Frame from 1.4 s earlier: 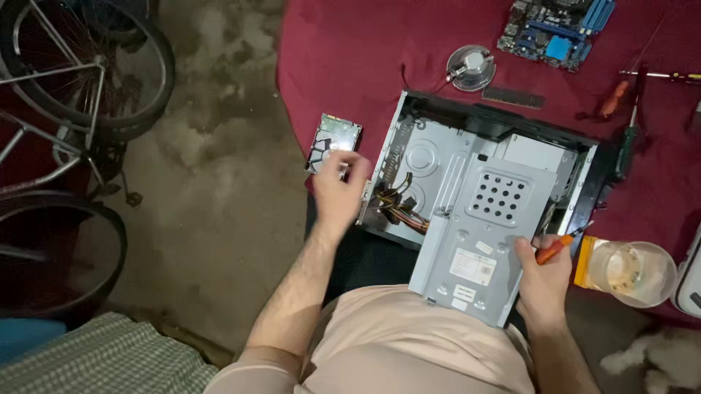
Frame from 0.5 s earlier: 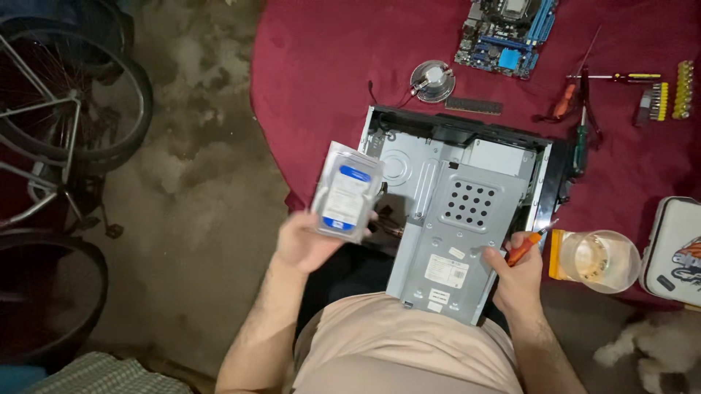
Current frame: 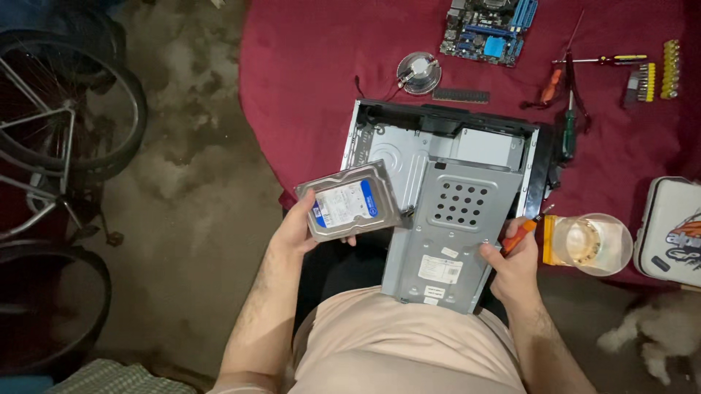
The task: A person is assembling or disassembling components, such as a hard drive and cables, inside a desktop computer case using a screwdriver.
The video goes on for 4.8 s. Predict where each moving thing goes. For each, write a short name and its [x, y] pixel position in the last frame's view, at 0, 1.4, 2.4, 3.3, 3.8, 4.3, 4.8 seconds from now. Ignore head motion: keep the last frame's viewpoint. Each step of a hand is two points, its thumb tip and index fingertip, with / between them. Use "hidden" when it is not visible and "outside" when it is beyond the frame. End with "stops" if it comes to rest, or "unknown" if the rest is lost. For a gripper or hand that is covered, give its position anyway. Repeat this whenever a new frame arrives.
hard drive with blue label: [348, 201] [418, 292] [429, 301] [362, 210] [387, 194] [397, 192] [397, 187]
orange-handled screwdriver: [522, 232] [523, 235] [525, 234] [526, 217] [518, 217] [512, 221] [513, 229]
left hand: [313, 187]/[354, 192] [390, 307]/[411, 252] [399, 317]/[418, 266] [359, 206]/[357, 155] [384, 187]/[378, 133] [383, 143]/[405, 140] [439, 206]/[414, 154]
right hand: [474, 243]/[508, 236] [475, 244]/[511, 238] [476, 241]/[511, 236] [479, 231]/[513, 220] [477, 229]/[508, 219] [472, 228]/[500, 224] [463, 237]/[497, 231]

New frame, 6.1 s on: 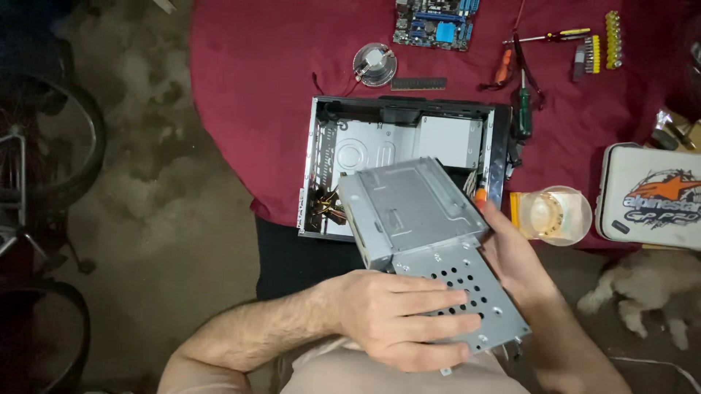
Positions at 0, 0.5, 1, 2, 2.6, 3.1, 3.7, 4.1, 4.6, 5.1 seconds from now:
hard drive with blue label: hidden [376, 265] [365, 278] [357, 259] [362, 258] [363, 257] [364, 256] [362, 256] [350, 242] [373, 234]
grey metal drive cage: [429, 250] [431, 205] [417, 212] [407, 215] [411, 213] [410, 210] [412, 212] [409, 212] [385, 198] [408, 197]
orange-handled screwdriver: [481, 197] [516, 185] [501, 201] [484, 208] [490, 205] [485, 201] [484, 201] [479, 200] [498, 219] [499, 258]
left hand: [445, 365]/[464, 350] [342, 241]/[338, 213] [370, 239]/[377, 228] [384, 264]/[368, 234] [395, 274]/[381, 239] [402, 262]/[372, 227] [394, 263]/[373, 235] [389, 260]/[380, 242] [386, 248]/[357, 226] [397, 243]/[382, 224]
right hand: [479, 202]/[444, 208] [479, 200]/[481, 177] [463, 210]/[487, 210] [447, 215]/[470, 216] [449, 210]/[474, 211] [450, 209]/[474, 210] [451, 210]/[473, 211] [446, 209]/[467, 209] [492, 216]/[481, 221] [490, 260]/[502, 254]

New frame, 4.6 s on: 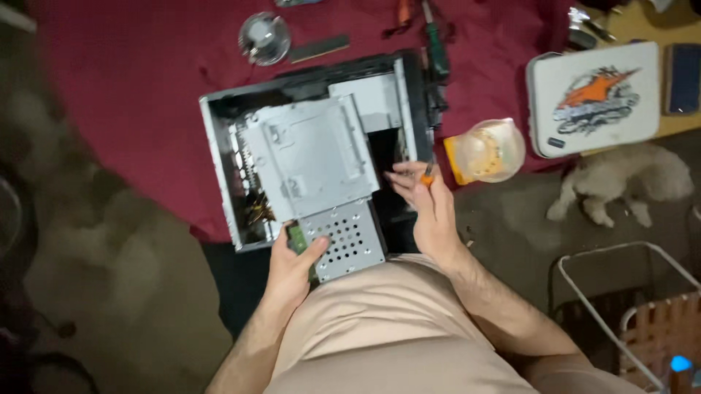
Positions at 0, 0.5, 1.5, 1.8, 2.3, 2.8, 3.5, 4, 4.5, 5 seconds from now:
hard drive with blue label: [297, 241] [315, 227] [309, 232] [311, 231] [315, 221] [318, 229] [324, 234] [322, 235] hidden hidden
grey metal drive cage: [320, 184] [342, 177] [331, 185] [336, 182] [343, 178] [349, 173] [350, 175] [350, 174] stops
orange-handled screwdriver: [427, 178] [443, 214] [496, 148] [490, 146] [510, 148] [417, 188] [396, 187] [395, 187] [398, 188] [408, 186]
small screw: hidden hidden hidden hidden [466, 142] [371, 197] [356, 200] [357, 198] [358, 195] [359, 191]
left hand: [332, 237]/[303, 220] [342, 229]/[323, 212] [334, 229]/[311, 216] [338, 227]/[315, 214] [343, 223]/[304, 206] [316, 231]/[291, 211] [323, 228]/[297, 208] [321, 225]/[300, 210] [346, 197]/[347, 197] [346, 196]/[346, 196]
right hand: [420, 178]/[413, 185] [436, 218]/[445, 209] [490, 149]/[496, 139] [485, 147]/[489, 137] [517, 145]/[521, 141] [420, 185]/[425, 178] [399, 181]/[401, 179] [395, 183]/[399, 179] [396, 185]/[402, 180] [414, 180]/[418, 178]

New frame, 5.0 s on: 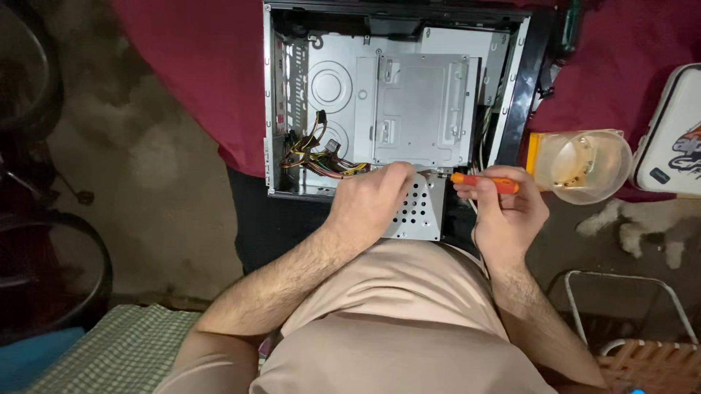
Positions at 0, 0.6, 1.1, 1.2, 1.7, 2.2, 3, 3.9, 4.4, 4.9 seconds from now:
hard drive with blue label: hidden [365, 201] [361, 212] [361, 212] [361, 214] [361, 215] [359, 201] [357, 215] [356, 223] [357, 217]
orange-handled screwdriver: [474, 181] [459, 194] [453, 188] [453, 188] [452, 188] [450, 188] [442, 185] [408, 178] [438, 178] hidden
left hand: [404, 175]/[405, 176] [384, 187]/[375, 188] [378, 185]/[362, 190] [379, 186]/[362, 190] [377, 186]/[362, 188] [377, 187]/[363, 187] [382, 186]/[371, 184] [393, 187]/[377, 171] [388, 161]/[386, 139] [416, 179]/[407, 164]
right hand: [485, 178]/[489, 175] [459, 196]/[467, 194] [458, 189]/[466, 185] [456, 189]/[465, 184] [454, 187]/[464, 185] [441, 187]/[456, 183] [428, 180]/[441, 174] [418, 183]/[405, 165] [440, 173]/[426, 175] [404, 184]/[414, 177]

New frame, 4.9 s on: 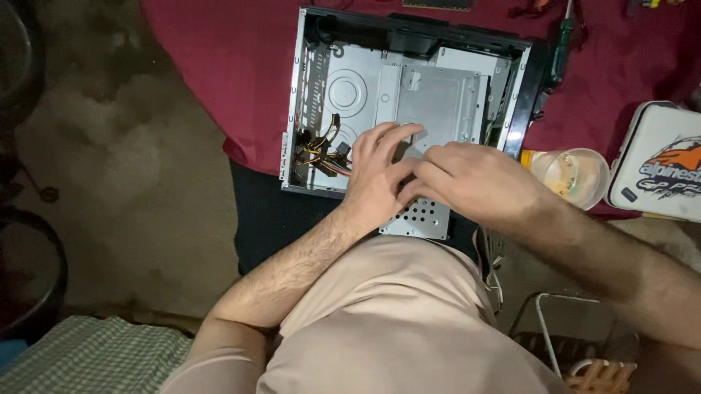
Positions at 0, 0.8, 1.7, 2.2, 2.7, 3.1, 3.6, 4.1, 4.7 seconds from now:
left hand: [430, 178]/[421, 165] [389, 179]/[361, 131] [391, 184]/[366, 138] [391, 183]/[363, 136] [395, 184]/[374, 130] [403, 186]/[393, 124] [411, 184]/[399, 116] stops
right hand: [420, 181]/[431, 174] [432, 180]/[450, 176] [439, 189]/[446, 180] [433, 180]/[446, 176] [429, 177]/[442, 172] [436, 178]/[442, 178] [438, 179]/[441, 179] [436, 188]/[443, 188] [433, 185]/[437, 187]

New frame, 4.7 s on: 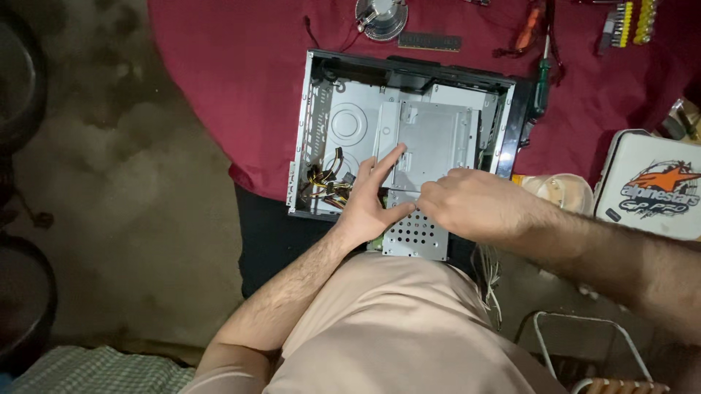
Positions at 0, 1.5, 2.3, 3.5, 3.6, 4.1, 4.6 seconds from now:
hard drive with blue label: [377, 241] [377, 240] [377, 221] [354, 240] [365, 251] [336, 256] [334, 244]
grey metal drive cage: [423, 176] [424, 176] [425, 178] [406, 202] [419, 216] [414, 237] [420, 250]
orange-handled screwdriver: hidden hidden [491, 213] [504, 235] [499, 255] [495, 275] [524, 286]
left hand: [412, 204]/[401, 144] [415, 204]/[404, 143] [404, 164]/[368, 138] [377, 197]/[373, 163] [383, 204]/[376, 164] [381, 200]/[373, 151] [305, 178]/[371, 145]
right hand: [434, 208]/[438, 210] [444, 197]/[446, 198] [459, 224]/[478, 219] [488, 211]/[507, 217] [485, 220]/[499, 225] [490, 269]/[479, 245] [490, 284]/[495, 260]

